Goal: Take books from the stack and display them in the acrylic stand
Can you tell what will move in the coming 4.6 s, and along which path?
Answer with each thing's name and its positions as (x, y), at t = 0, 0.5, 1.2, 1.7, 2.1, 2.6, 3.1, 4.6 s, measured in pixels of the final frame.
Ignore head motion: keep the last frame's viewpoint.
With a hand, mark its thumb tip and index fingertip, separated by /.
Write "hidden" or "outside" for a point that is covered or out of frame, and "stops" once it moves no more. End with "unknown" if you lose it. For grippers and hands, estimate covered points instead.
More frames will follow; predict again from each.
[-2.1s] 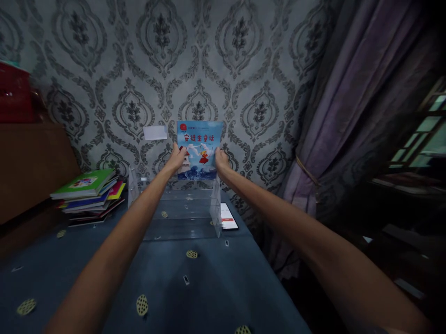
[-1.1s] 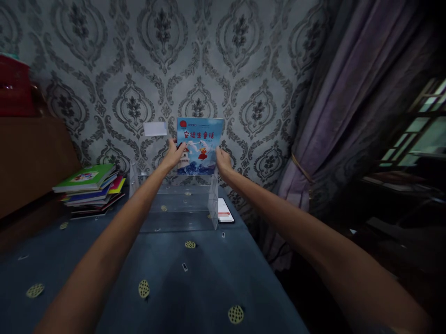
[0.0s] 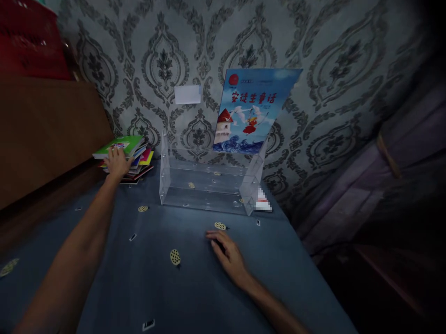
green illustrated book: (120, 146) (122, 146) (120, 147) (120, 149) (117, 155) (118, 169) (122, 209) (124, 226)
left hand: (134, 156)/(124, 148) (132, 153)/(127, 154) (133, 160)/(125, 151) (123, 160)/(123, 154) (124, 170)/(124, 163) (129, 189)/(128, 181) (134, 226)/(133, 219) (129, 211)/(128, 201)

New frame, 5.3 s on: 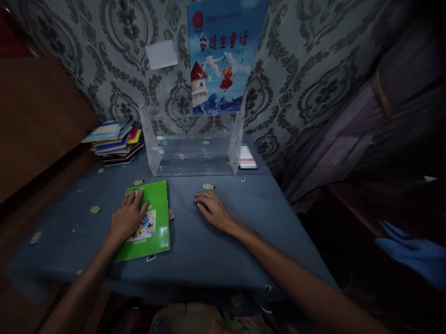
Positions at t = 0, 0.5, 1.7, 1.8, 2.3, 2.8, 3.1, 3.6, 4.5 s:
green illustrated book: (144, 219) (180, 216) (197, 213) stops
left hand: (146, 203)/(142, 191) (181, 198)/(176, 188) (194, 193)/(191, 182) (194, 193)/(191, 181) (197, 190)/(196, 180) (200, 190)/(198, 180) (202, 188)/(203, 180) (206, 188)/(207, 180) (216, 187)/(220, 180)
right hand: (198, 204)/(192, 205) (205, 198)/(200, 191) (212, 190)/(209, 182) (212, 190)/(209, 182) (213, 190)/(209, 182) (213, 191)/(209, 182) (213, 191)/(209, 182) (212, 192)/(209, 182) (223, 186)/(214, 178)

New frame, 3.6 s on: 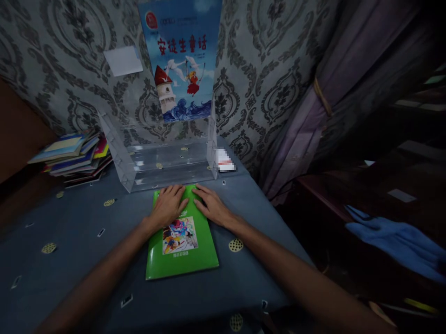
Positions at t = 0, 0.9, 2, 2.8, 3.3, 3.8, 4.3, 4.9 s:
left hand: (187, 198)/(187, 189) (197, 196)/(200, 188) (198, 200)/(204, 195) (198, 209)/(204, 201) (199, 215)/(205, 206) (199, 223)/(206, 210) (201, 233)/(209, 221) (200, 227)/(207, 216)
right hand: (194, 201)/(189, 191) (204, 193)/(194, 186) (204, 209)/(194, 202) (205, 215)/(195, 208) (207, 222)/(195, 214) (210, 231)/(197, 222) (211, 239)/(199, 232) (205, 259)/(198, 235)

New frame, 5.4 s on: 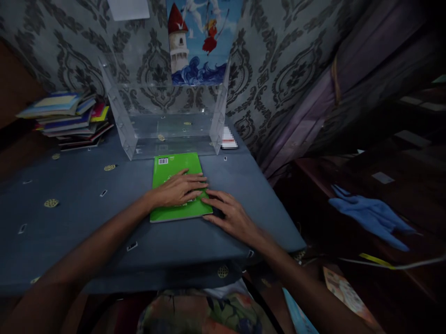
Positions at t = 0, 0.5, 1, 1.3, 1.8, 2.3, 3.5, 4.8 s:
left hand: (201, 193)/(209, 186) (202, 201)/(211, 193) (203, 209)/(213, 202) (204, 216)/(213, 207) (207, 231)/(211, 213) (199, 234)/(204, 215) (165, 236)/(169, 219) (158, 234)/(164, 217)
right hand: (204, 215)/(200, 200) (206, 214)/(201, 207) (210, 218)/(204, 214) (212, 220)/(206, 219) (214, 225)/(208, 226) (213, 225)/(206, 226) (196, 227)/(186, 227) (164, 169)/(158, 163)

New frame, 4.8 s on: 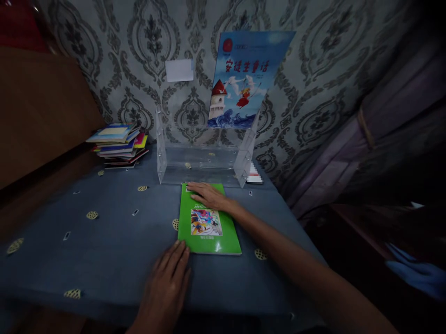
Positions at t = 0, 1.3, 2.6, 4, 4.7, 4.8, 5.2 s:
green illustrated book: (206, 217) (206, 217) (207, 218) (212, 291) (225, 312) (227, 313) (242, 277)
left hand: (185, 268)/(192, 249) (204, 204)/(200, 189) (220, 202)/(222, 190) (234, 261)/(235, 236) (225, 278)/(224, 251) (225, 282)/(225, 255) (194, 278)/(205, 254)
right hand: (191, 197)/(184, 189) (216, 196)/(211, 189) (221, 200)/(217, 185) outside/(238, 285) (270, 327)/(250, 313) (271, 325)/(251, 312) (283, 276)/(262, 258)

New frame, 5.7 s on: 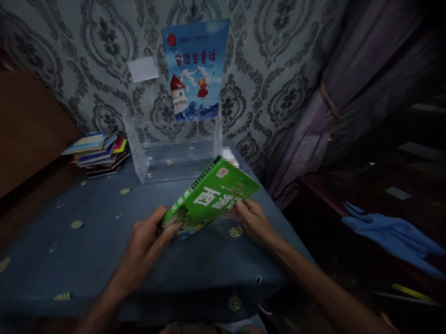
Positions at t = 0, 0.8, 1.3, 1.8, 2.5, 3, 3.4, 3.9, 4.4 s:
green illustrated book: (208, 199) (191, 210) (194, 209) (194, 207) stops
left hand: (179, 222)/(175, 228) (176, 210)/(170, 200) (177, 208)/(174, 202) (178, 203)/(177, 200) (177, 190)/(178, 184) (179, 188)/(179, 181) (183, 187)/(184, 182) (187, 184)/(187, 184) (191, 182)/(192, 182)
right hand: (233, 200)/(221, 202) (204, 191)/(212, 202) (209, 192)/(208, 193) (210, 191)/(207, 193) (212, 189)/(210, 183) (210, 188)/(204, 184) (211, 189)/(204, 183) (212, 189)/(206, 184) (214, 188)/(206, 184)

